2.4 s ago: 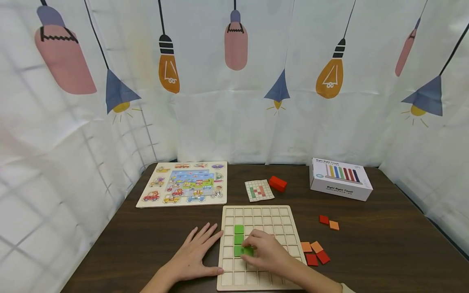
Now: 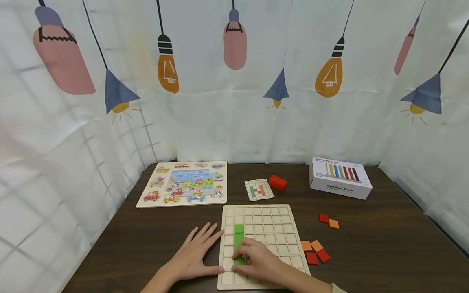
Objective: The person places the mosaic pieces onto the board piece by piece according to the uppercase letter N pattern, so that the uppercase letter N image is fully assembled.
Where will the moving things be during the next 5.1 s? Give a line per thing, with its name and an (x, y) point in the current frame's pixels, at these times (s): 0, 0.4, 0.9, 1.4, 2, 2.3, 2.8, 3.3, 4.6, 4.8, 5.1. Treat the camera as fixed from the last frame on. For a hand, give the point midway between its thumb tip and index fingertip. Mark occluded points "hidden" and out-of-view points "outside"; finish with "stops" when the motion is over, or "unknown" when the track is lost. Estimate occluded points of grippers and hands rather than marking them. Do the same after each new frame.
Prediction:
right hand: (224, 269) (225, 269) (229, 266) (240, 256) (260, 242) (275, 235) (296, 228) (310, 221) (316, 221) stops

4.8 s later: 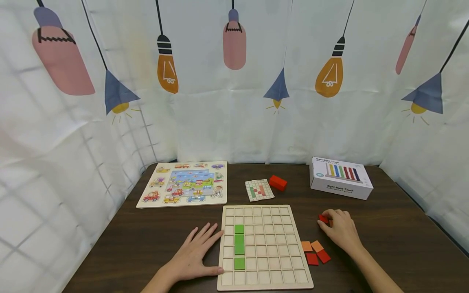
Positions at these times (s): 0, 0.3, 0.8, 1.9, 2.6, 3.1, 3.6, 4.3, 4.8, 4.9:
red square tile: (324, 219) (324, 219) (316, 218) (282, 224) (265, 231) (256, 235) (251, 238) stops
right hand: (317, 222) (316, 222) (308, 222) (272, 229) (256, 235) (245, 240) (239, 243) stops

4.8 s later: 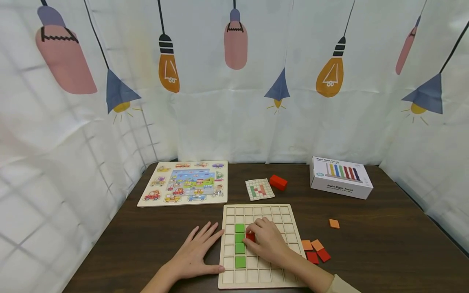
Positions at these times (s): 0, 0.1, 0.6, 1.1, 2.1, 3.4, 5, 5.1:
right hand: (237, 241) (237, 241) (237, 242) (240, 241) (265, 239) (304, 259) (298, 254) (297, 254)

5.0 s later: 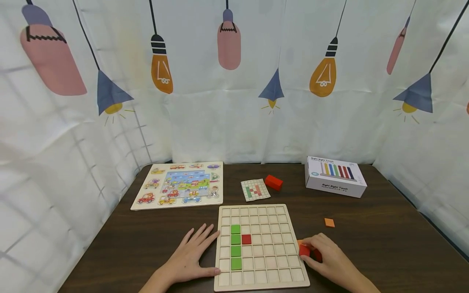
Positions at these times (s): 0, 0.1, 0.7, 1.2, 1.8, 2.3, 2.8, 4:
red square tile: (304, 251) (304, 252) (293, 250) (277, 248) (263, 247) (259, 249) stops
right hand: (294, 255) (293, 255) (283, 255) (268, 254) (255, 253) stops

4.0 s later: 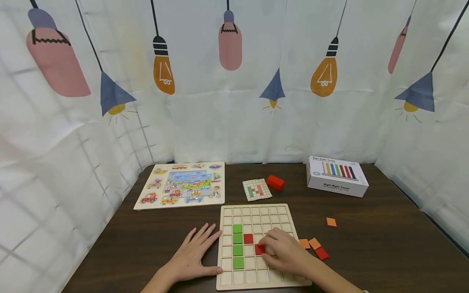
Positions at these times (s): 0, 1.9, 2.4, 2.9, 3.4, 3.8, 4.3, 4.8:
red square tile: (322, 253) (321, 253) (321, 252) (321, 251) (318, 247) (311, 243) (294, 245) (279, 252)
right hand: (254, 254) (305, 252) (309, 251) (310, 251) (307, 250) (300, 248) (284, 250) (269, 258)

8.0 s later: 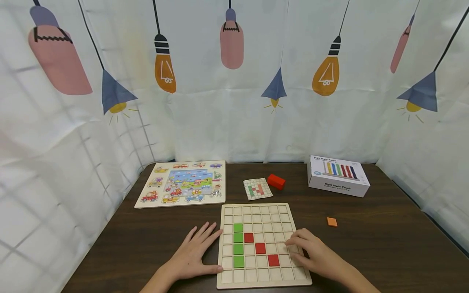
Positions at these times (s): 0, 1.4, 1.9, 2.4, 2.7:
right hand: (282, 255) (296, 247) stops

